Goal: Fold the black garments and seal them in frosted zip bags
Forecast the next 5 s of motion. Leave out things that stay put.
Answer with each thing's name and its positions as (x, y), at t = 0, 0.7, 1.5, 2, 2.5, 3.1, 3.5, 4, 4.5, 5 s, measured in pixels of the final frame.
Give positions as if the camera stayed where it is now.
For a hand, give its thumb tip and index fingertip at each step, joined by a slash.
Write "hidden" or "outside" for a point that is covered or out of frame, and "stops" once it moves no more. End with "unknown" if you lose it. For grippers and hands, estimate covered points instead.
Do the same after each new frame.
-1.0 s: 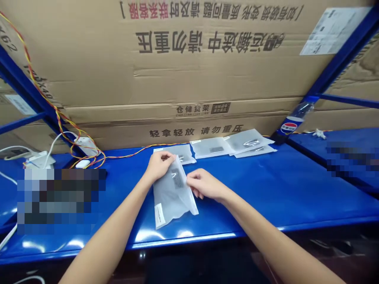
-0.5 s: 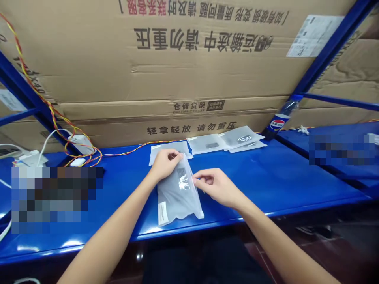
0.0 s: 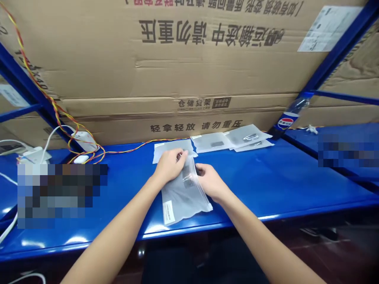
frosted zip bag with white label: (184, 192) (172, 187) (146, 185) stops
black garment: hidden (214, 179) (230, 184) (228, 179) (249, 190) (245, 193) (234, 194) (245, 194) (245, 194) (234, 181)
left hand: (187, 152)/(185, 162) (176, 152)/(174, 156) (211, 190)/(209, 178) (205, 176)/(200, 179) (228, 205)/(232, 209) (221, 159)/(217, 160) (216, 157)/(208, 158) (232, 191)/(232, 195) (208, 206)/(210, 204) (203, 183)/(209, 180)
right hand: (184, 176)/(191, 176) (212, 191)/(210, 177) (261, 172)/(258, 165) (267, 163)/(266, 165) (307, 185)/(298, 191) (266, 156)/(259, 155) (246, 154)/(244, 153) (282, 183)/(271, 183) (302, 201)/(289, 198) (262, 171)/(263, 173)

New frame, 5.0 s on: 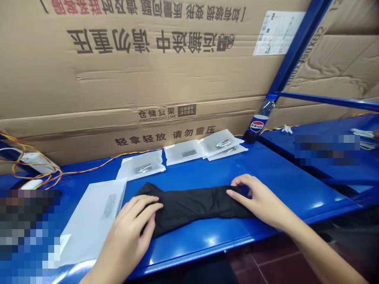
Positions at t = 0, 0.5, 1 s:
black garment: (194, 205) (197, 205) (186, 212)
left hand: (152, 214)/(163, 208) (154, 240)/(166, 237) (151, 244)/(163, 243)
right hand: (227, 189)/(231, 189) (224, 175)/(229, 164) (217, 207)/(229, 215)

